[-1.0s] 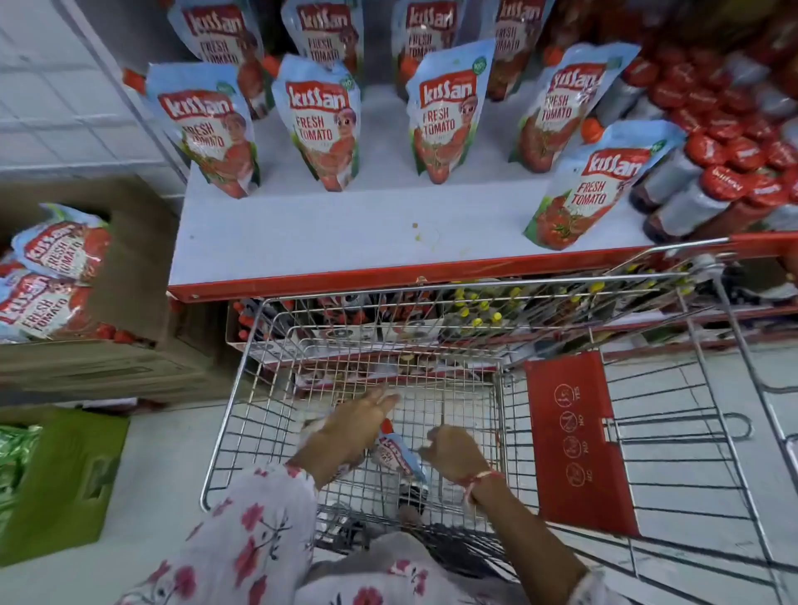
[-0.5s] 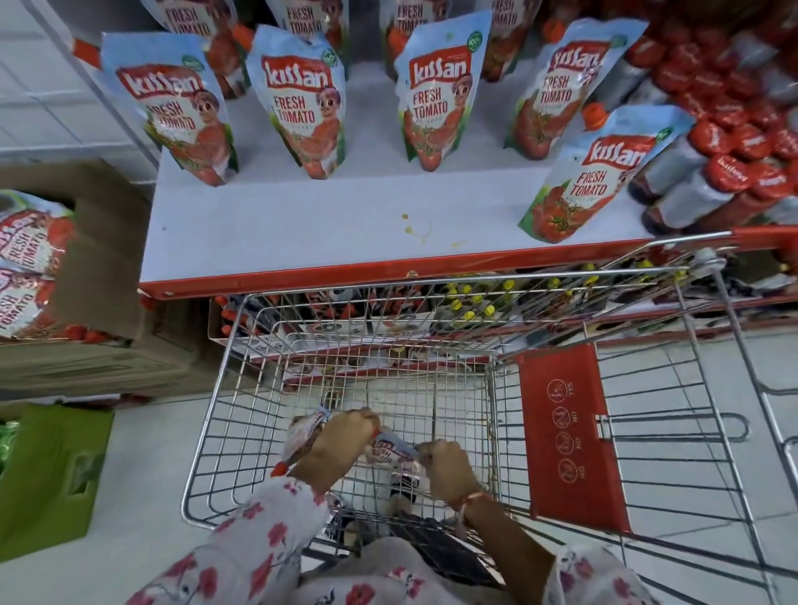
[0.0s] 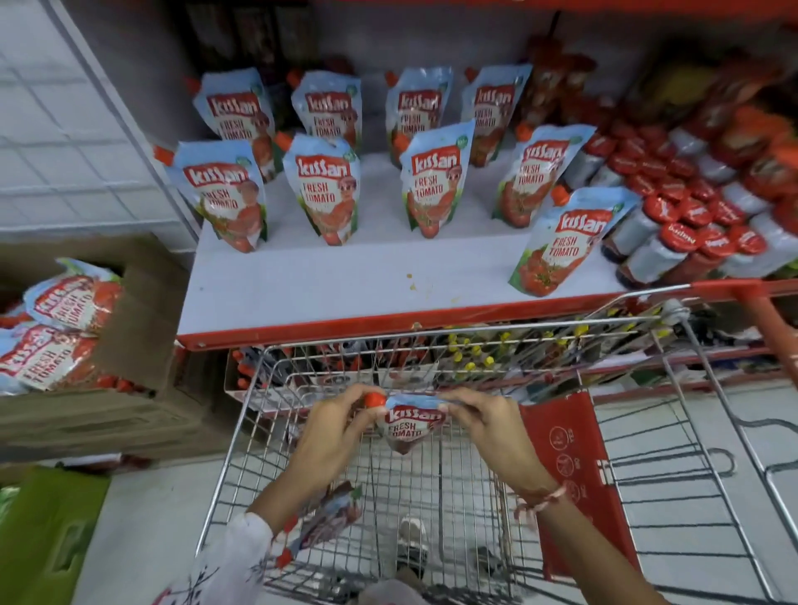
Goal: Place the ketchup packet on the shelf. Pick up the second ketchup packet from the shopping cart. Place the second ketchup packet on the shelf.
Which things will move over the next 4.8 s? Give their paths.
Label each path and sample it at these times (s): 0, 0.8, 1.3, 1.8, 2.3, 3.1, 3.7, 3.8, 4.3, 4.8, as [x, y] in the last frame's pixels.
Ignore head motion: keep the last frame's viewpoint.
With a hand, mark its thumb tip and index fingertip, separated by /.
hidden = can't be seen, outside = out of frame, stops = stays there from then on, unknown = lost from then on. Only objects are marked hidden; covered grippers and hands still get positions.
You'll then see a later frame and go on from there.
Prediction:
Kissan ketchup pouch: [409, 420] [455, 244] [462, 250] stops
Kissan ketchup pouch: [327, 519] [327, 519] [327, 519] [327, 519] [327, 519] [327, 510] [338, 385] [332, 352] [322, 252] [325, 255]
left hand: [386, 403]/[387, 392] [430, 213]/[424, 214] [432, 222]/[424, 216] [380, 311]/[378, 300] [308, 494]/[312, 493] [308, 515]/[311, 497] [313, 369]/[304, 341] [310, 327]/[299, 301] [306, 223]/[296, 205] [307, 226]/[296, 215]
right hand: [445, 403]/[436, 397] [491, 199]/[489, 196] [493, 220]/[498, 197] [440, 298]/[455, 262] [350, 477]/[342, 465] [343, 485]/[335, 490] [372, 359]/[370, 357] [372, 324]/[368, 318] [365, 219]/[362, 214] [362, 220]/[360, 217]

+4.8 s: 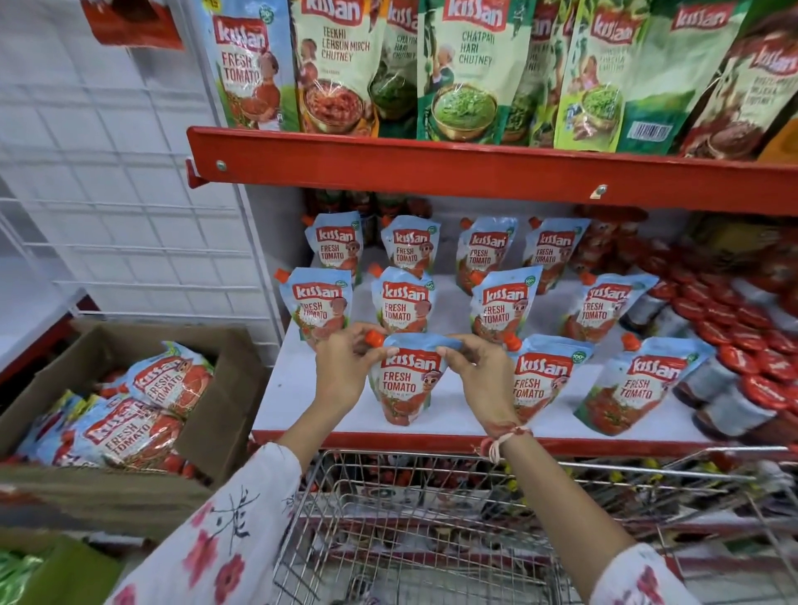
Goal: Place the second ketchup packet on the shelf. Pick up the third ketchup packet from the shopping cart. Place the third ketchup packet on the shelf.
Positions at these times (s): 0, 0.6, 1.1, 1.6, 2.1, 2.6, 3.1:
Kissan ketchup pouch: outside outside outside outside outside [294, 503] [282, 386]
left hand: [394, 348]/[384, 336] [379, 369]/[363, 349] [344, 540]/[341, 528] outside outside/[320, 593] [279, 450]/[275, 432] [266, 347]/[259, 330]
right hand: [442, 347]/[440, 344] [440, 358]/[457, 333] [376, 527]/[371, 516] outside/[364, 602] [373, 584]/[366, 579] [347, 443]/[345, 435] [327, 340]/[320, 335]

